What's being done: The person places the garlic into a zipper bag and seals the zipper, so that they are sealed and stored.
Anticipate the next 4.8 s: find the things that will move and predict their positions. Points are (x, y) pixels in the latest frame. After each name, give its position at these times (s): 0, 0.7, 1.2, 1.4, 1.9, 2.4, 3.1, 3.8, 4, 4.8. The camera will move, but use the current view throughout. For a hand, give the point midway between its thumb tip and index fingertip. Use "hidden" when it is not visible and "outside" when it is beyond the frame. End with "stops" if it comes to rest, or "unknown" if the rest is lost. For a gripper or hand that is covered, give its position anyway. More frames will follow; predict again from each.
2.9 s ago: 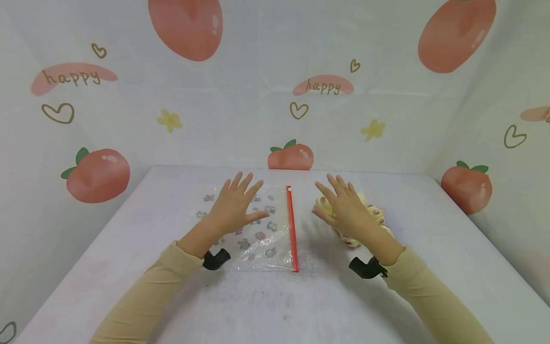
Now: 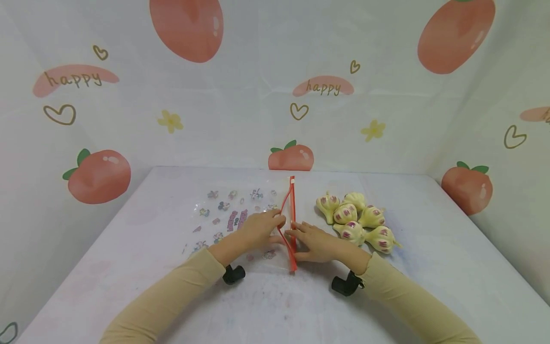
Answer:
left hand: (281, 237) (271, 222) (270, 213) stops
right hand: (287, 247) (289, 248) (291, 245) (291, 244) (292, 242) (305, 224) (341, 224) (344, 233) stops

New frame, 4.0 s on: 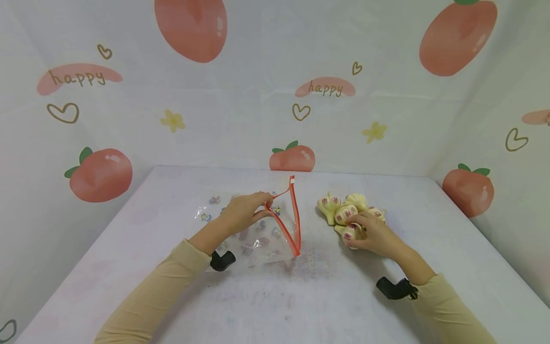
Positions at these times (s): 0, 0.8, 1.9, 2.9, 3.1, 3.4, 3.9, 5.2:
garlic bulb with purple marks: (353, 234) (350, 229) (337, 216) (321, 210) (319, 210) (313, 210) (305, 212) (293, 217)
right hand: (345, 235) (342, 232) (330, 219) (316, 214) (312, 213) (306, 214) (298, 214) (287, 218)

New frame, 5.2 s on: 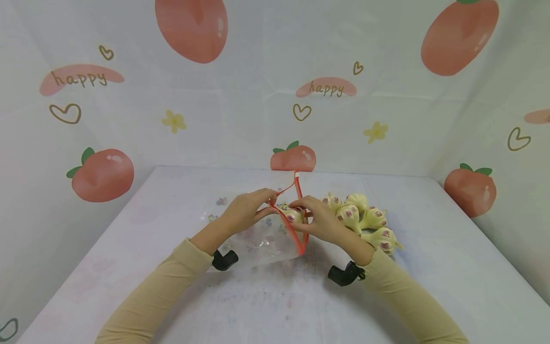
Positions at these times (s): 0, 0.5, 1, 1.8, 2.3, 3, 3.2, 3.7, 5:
garlic bulb with purple marks: (294, 217) (294, 219) (293, 219) (270, 231) stops
right hand: (287, 218) (285, 220) (285, 220) (298, 214) (317, 210) (340, 207) (345, 206) stops

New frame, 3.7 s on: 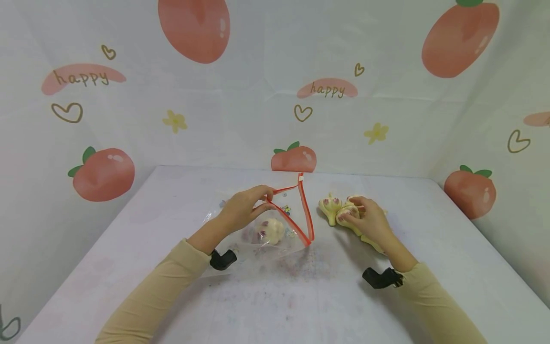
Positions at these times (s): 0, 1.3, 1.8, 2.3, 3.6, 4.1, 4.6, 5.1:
garlic bulb with purple marks: (348, 215) (348, 214) (349, 211) (352, 207) (339, 202) (331, 206) (324, 208) (315, 211)
right hand: (344, 208) (344, 211) (346, 208) (349, 204) (337, 200) (328, 203) (320, 207) (310, 211)

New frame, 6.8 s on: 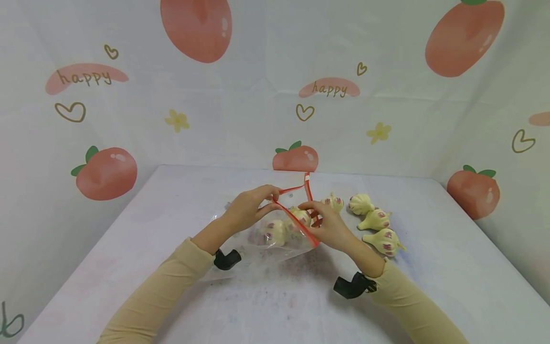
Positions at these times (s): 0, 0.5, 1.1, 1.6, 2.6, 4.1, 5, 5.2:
garlic bulb with purple marks: (274, 233) (274, 233) (274, 233) (274, 233) (261, 230) (245, 231) stops
garlic bulb with purple marks: (299, 221) (295, 223) (287, 234) (287, 234) (286, 223) (271, 226) stops
left hand: (276, 207) (275, 206) (274, 206) (273, 205) (269, 188) stops
right hand: (297, 219) (294, 221) (295, 223) (312, 211) (336, 199) (334, 203) (336, 200) (337, 198)

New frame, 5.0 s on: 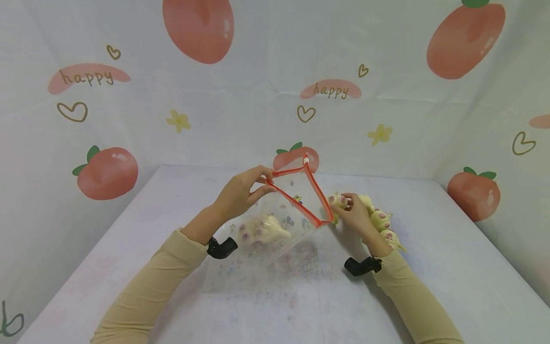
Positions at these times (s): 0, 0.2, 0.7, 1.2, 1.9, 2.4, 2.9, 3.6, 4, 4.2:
garlic bulb with purple marks: (338, 203) (339, 201) (340, 197) (339, 192) (340, 186) (343, 182) (342, 181) (332, 187) (327, 190) (324, 192)
right hand: (337, 201) (338, 199) (341, 195) (340, 192) (341, 185) (344, 182) (343, 181) (332, 187) (327, 191) (325, 194)

